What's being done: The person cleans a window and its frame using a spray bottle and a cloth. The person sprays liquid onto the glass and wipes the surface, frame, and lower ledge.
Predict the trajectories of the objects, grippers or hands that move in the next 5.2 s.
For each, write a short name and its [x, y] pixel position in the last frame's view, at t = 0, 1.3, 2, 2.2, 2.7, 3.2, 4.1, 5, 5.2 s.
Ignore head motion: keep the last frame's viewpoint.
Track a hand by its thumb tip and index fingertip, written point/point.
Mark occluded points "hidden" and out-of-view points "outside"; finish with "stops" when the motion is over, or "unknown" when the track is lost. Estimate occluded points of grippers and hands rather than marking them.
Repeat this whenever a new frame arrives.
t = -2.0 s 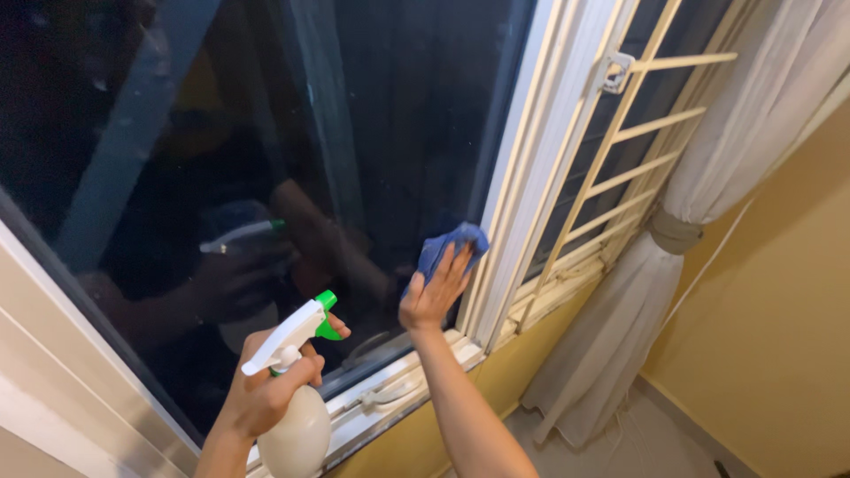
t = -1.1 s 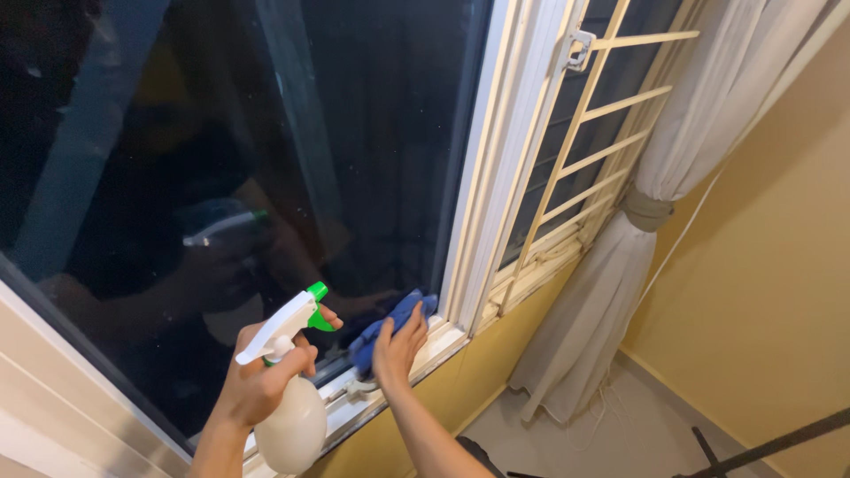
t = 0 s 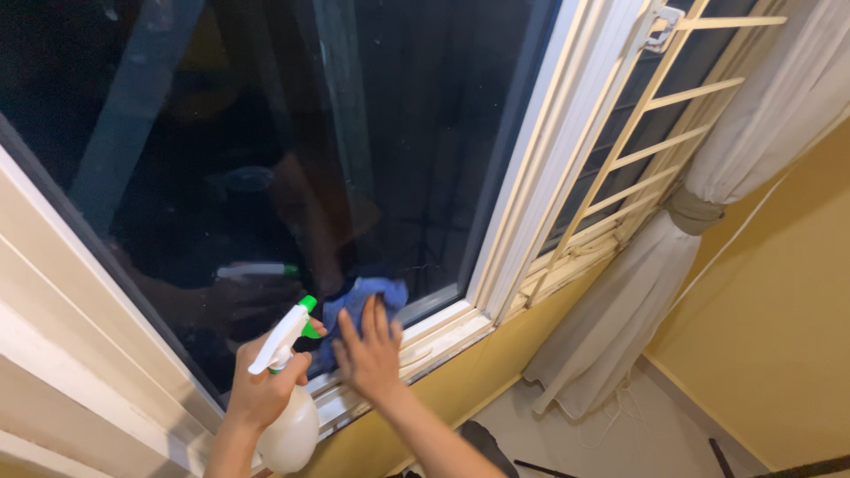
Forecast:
white spray bottle with green trigger: [286, 401] [287, 385] [288, 386] [289, 382] [295, 377] [309, 367] [308, 356] [359, 310] [380, 256]
blue cleaning cloth: [361, 313] [440, 290] [448, 262] [420, 288] [435, 215] [463, 266] [466, 231] [487, 203] [481, 212]
left hand: [303, 357]/[316, 326] [296, 348]/[306, 329] [297, 351]/[308, 331] [300, 350]/[310, 330] [306, 345]/[318, 321] [320, 351]/[332, 327] [320, 341]/[333, 316] [382, 272]/[402, 246] [403, 198]/[433, 148]
right hand: [336, 345]/[346, 309] [425, 288]/[458, 281] [422, 274]/[461, 248] [385, 303]/[429, 276] [412, 260]/[418, 224] [442, 300]/[452, 269] [440, 266]/[467, 229] [454, 235]/[486, 194] [452, 243]/[483, 205]

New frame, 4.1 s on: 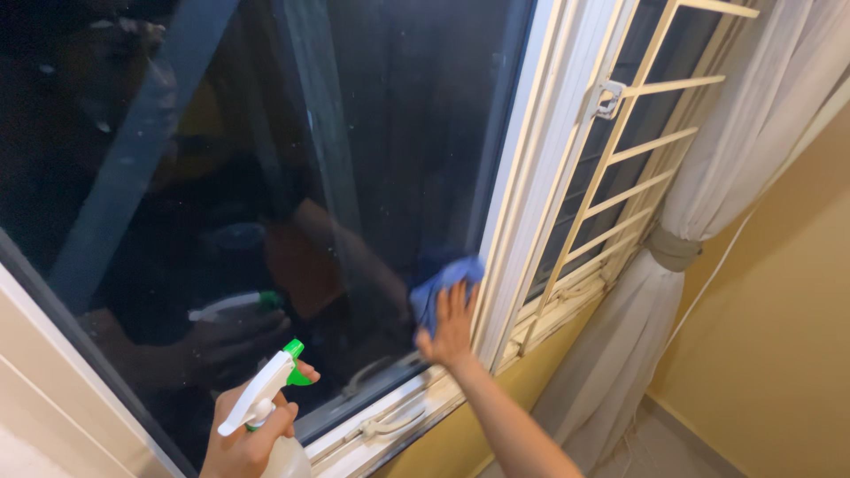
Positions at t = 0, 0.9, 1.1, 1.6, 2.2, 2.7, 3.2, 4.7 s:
white spray bottle with green trigger: [272, 436] [320, 383] [337, 325] [336, 225] [347, 272] [377, 205] [290, 278] [227, 271]
blue cleaning cloth: [444, 288] [460, 261] [456, 269] [466, 240] [485, 125] [462, 239] [474, 88] [415, 8]
left hand: [285, 417]/[302, 387] [344, 340]/[367, 311] [360, 263]/[390, 213] [356, 143]/[380, 98] [379, 198]/[403, 166] [388, 111]/[399, 91] [300, 197]/[317, 158] [217, 184]/[237, 148]
right hand: [419, 325]/[443, 286] [429, 294]/[458, 252] [429, 301]/[457, 262] [440, 268]/[466, 228] [464, 173]/[487, 115] [441, 270]/[462, 231] [432, 122]/[475, 55] [357, 68]/outside

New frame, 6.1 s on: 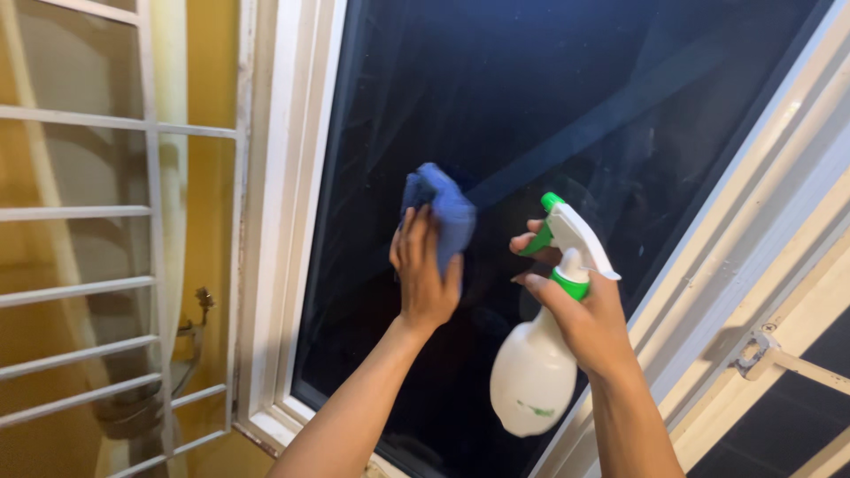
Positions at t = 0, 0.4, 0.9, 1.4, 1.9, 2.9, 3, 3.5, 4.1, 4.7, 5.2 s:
white spray bottle with green trigger: [547, 335] [529, 326] [613, 417] [582, 417] [581, 403] [526, 359] [522, 360] [509, 370] [545, 377] [551, 391] [504, 422]
blue cleaning cloth: [440, 215] [364, 214] [438, 146] [468, 79] [507, 222] [365, 69] [363, 63] [337, 300] [467, 227] [477, 92] [383, 230]
left hand: [463, 252]/[433, 207] [383, 222]/[344, 191] [475, 177]/[461, 124] [506, 117]/[502, 56] [530, 263]/[548, 226] [394, 94]/[381, 40] [391, 89]/[379, 35] [369, 315]/[343, 282] [495, 276]/[508, 243] [502, 143]/[515, 98] [406, 254]/[391, 216]
right hand: [532, 281]/[536, 225] [519, 269]/[518, 224] [595, 391]/[597, 312] [570, 394]/[578, 319] [567, 373]/[574, 306] [505, 335]/[499, 259] [504, 334]/[498, 261] [488, 330]/[484, 270] [532, 345]/[538, 287] [535, 364]/[541, 307] [485, 403]/[489, 343]

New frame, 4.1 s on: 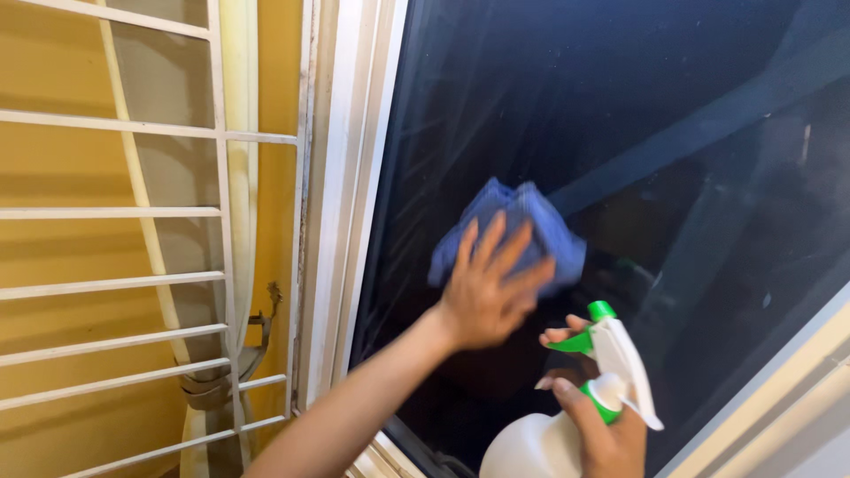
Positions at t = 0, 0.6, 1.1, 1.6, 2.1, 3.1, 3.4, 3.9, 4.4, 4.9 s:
white spray bottle with green trigger: [571, 425] [578, 441] [522, 461] [501, 477] outside outside outside outside outside outside
blue cleaning cloth: [509, 239] [526, 89] [424, 231] [399, 330] [408, 276] [361, 359] [419, 419] [386, 389] [393, 396] [425, 413]
left hand: [535, 296]/[553, 262] [554, 148]/[572, 96] [446, 258]/[434, 217] [425, 348]/[403, 312] [430, 312]/[423, 274] [382, 366]/[353, 343] [441, 421]/[404, 405] [397, 387]/[369, 381] [400, 377]/[372, 371] [446, 415]/[413, 395]
right hand: [561, 385]/[581, 319] [564, 406]/[584, 340] [503, 434]/[519, 369] [484, 448]/[500, 385] outside/[505, 418] outside/[486, 442] outside/[478, 445] outside/[463, 450] outside/[458, 464] outside/[478, 476]

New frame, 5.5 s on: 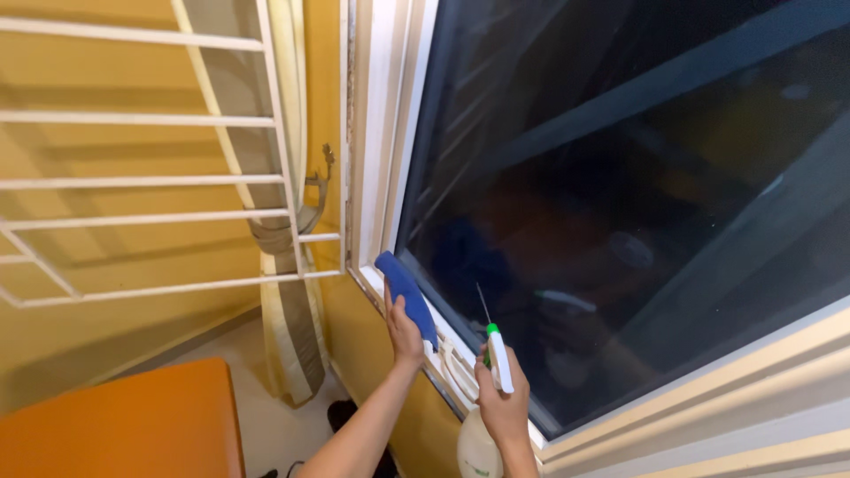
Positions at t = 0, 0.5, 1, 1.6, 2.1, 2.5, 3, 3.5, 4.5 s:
white spray bottle with green trigger: [486, 414] [519, 428] [515, 418] [518, 417] [509, 413] [508, 419] [510, 421] [506, 420] [505, 429]
blue cleaning cloth: [408, 295] [462, 285] [439, 279] [414, 232] [452, 240] [410, 262] [413, 192] [458, 275] [408, 279]
left hand: [398, 295]/[390, 272] [485, 299]/[456, 271] [453, 286]/[427, 270] [434, 246]/[410, 223] [475, 259]/[450, 233] [424, 275]/[407, 258] [422, 208]/[407, 195] [472, 290]/[454, 280] [410, 263]/[387, 259]
right hand: [479, 365]/[480, 349] [507, 397]/[519, 367] [502, 396]/[510, 361] [502, 397]/[513, 360] [494, 397]/[499, 360] [493, 400]/[498, 362] [497, 403]/[505, 365] [493, 403]/[499, 365] [498, 396]/[502, 372]

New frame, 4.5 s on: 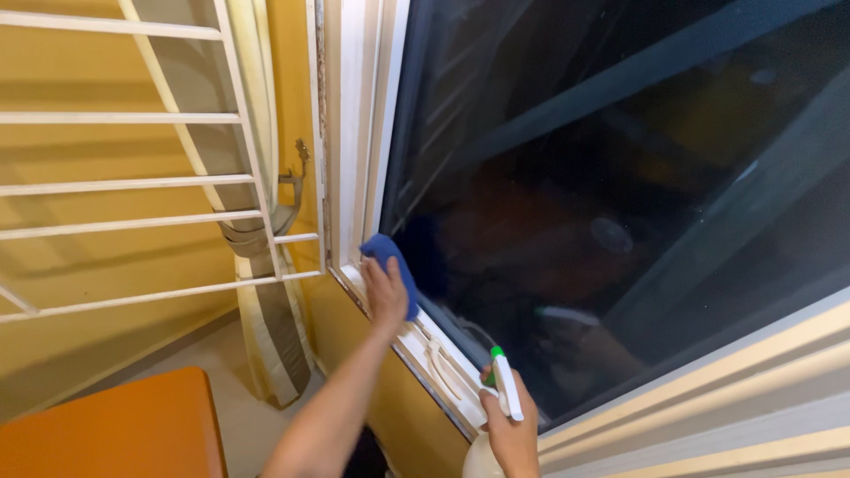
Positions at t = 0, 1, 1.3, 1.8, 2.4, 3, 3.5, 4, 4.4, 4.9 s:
white spray bottle with green trigger: [495, 425] [521, 459] [522, 459] [512, 454] [510, 451] [508, 471] outside outside outside outside
blue cleaning cloth: [392, 272] [424, 291] [493, 339] [445, 292] [397, 209] [451, 215] [489, 326] [594, 309] [544, 393] [620, 360]
left hand: [392, 256]/[369, 252] [415, 269]/[401, 271] [498, 325]/[482, 319] [446, 275]/[420, 269] [413, 217]/[396, 209] [456, 232]/[444, 229] [499, 349]/[507, 351] [612, 354]/[626, 359] [542, 422]/[556, 430] [638, 404]/[668, 416]
right hand: [487, 391]/[491, 366] [511, 438]/[520, 400] [507, 442]/[516, 406] [504, 433]/[509, 397] [499, 434]/[507, 398] [510, 444]/[531, 417] [520, 471]/[539, 445] outside/[558, 476] outside outside

